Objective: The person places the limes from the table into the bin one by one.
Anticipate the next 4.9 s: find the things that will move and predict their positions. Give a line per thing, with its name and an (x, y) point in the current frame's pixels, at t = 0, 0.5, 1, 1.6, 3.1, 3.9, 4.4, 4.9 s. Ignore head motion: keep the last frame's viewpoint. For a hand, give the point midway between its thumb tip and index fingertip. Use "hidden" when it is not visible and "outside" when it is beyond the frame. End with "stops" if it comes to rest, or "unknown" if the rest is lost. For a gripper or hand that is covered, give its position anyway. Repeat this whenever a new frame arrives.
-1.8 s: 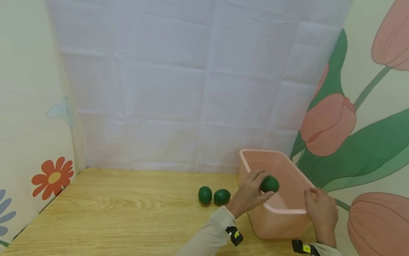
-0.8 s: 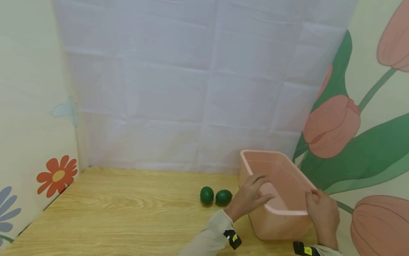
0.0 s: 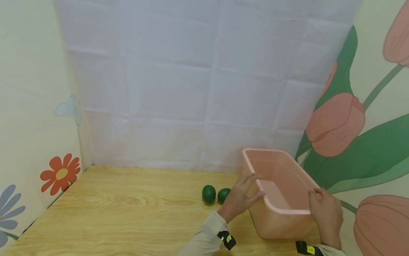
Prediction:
left hand: (257, 185) (252, 184) (247, 183) (238, 179) (220, 173) (217, 174) (215, 174) (214, 175)

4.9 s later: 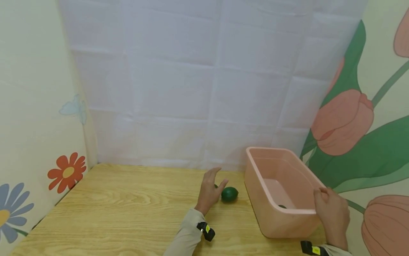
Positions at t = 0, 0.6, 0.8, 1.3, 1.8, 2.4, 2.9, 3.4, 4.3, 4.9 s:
left hand: (217, 174) (216, 176) (215, 176) (214, 178) (212, 180) (211, 185) (210, 186) (210, 185) (213, 181) (215, 179)

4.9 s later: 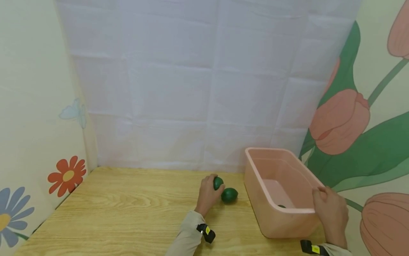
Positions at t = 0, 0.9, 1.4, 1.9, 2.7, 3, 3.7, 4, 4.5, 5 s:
dark green lime: (217, 183) (220, 182) (220, 181) (222, 180) (224, 178) (225, 178) (228, 177) (230, 177) (232, 177) (234, 175)
left hand: (214, 180) (216, 177) (217, 176) (218, 175) (221, 174) (223, 174) (226, 174) (228, 174) (231, 174) (231, 171)

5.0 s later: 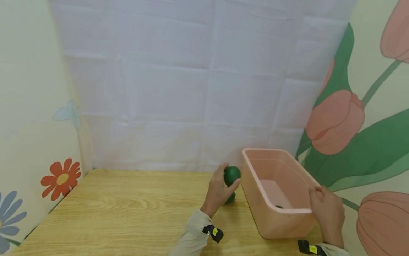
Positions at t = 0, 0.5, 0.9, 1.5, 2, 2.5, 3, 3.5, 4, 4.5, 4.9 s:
dark green lime: (232, 176) (235, 175) (238, 175) (245, 175) (250, 174) (256, 173) (265, 177) (276, 187) (275, 195) (274, 202) (274, 202)
left hand: (228, 172) (232, 172) (236, 172) (243, 173) (249, 173) (255, 171) (264, 177) (275, 187) (272, 189) (269, 188) (266, 186)

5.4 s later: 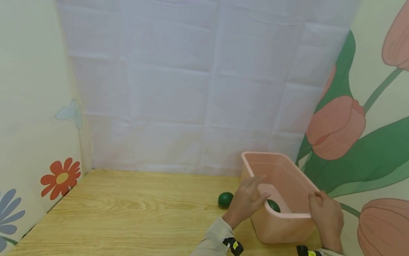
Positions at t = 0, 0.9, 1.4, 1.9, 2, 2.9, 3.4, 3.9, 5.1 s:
left hand: (260, 185) (252, 180) (246, 177) (240, 176) (240, 176) (235, 177) (233, 178) (229, 182) (228, 194)

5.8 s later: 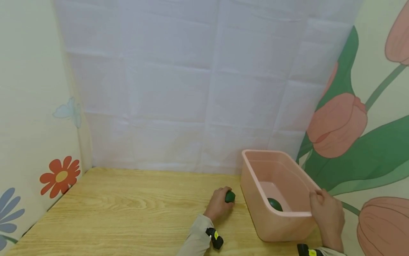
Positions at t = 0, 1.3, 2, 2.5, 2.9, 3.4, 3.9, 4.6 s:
dark green lime: (229, 196) (233, 190) (235, 184) (236, 182) (237, 181) (238, 178) (240, 176) (243, 173)
left hand: (225, 197) (229, 190) (231, 182) (233, 180) (234, 178) (235, 175) (238, 173) (240, 172)

